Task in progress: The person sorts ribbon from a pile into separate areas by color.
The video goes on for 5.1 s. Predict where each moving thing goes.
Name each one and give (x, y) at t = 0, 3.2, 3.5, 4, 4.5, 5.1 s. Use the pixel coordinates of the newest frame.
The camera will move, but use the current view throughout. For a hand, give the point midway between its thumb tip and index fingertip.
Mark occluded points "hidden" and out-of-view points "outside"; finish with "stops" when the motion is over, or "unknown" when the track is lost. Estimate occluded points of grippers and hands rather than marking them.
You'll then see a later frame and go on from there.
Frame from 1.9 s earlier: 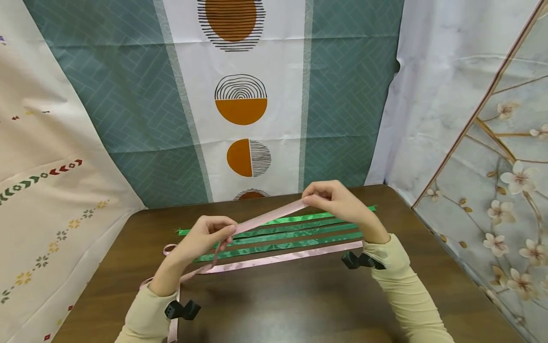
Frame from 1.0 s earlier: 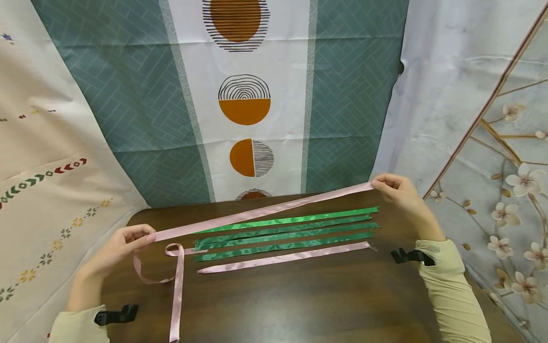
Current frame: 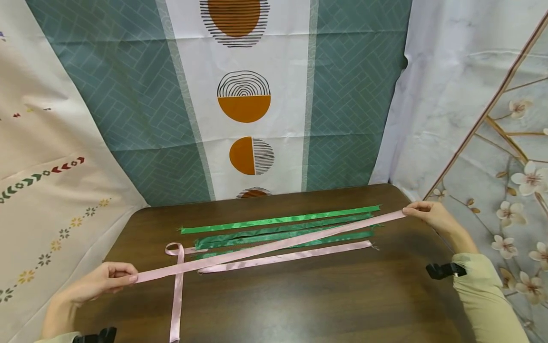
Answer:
long pink ribbon: (271, 247) (283, 271) stops
short pink ribbon: (178, 283) (178, 283) (178, 283) (173, 273) (140, 232) (138, 225)
left hand: (132, 282) (157, 250) (167, 246) (164, 243) (148, 210) (182, 203)
right hand: (403, 212) (434, 235) (415, 218) (358, 204) (292, 217) (258, 224)

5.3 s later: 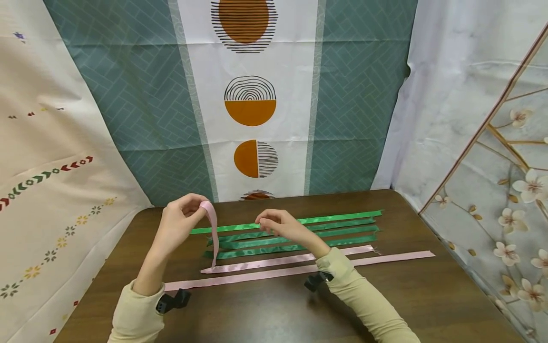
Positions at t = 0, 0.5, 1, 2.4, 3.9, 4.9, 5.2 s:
short pink ribbon: (209, 208) (242, 220) (253, 228) (265, 243) (275, 276) (281, 286) (282, 287)
left hand: (205, 206) (240, 219) (248, 233) (212, 252) (187, 291) (198, 302) (199, 305)
right hand: (256, 223) (245, 222) (257, 235) (313, 241) (350, 265) (359, 276) (360, 276)

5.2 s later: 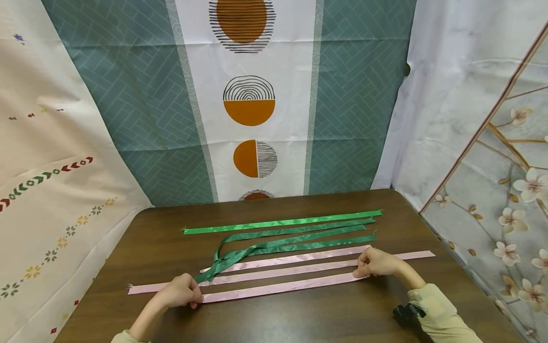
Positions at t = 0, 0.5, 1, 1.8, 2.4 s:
left hand: (198, 304) (200, 302) (198, 281) (191, 250) unknown
right hand: (359, 276) (360, 275) (359, 269) (356, 263) unknown

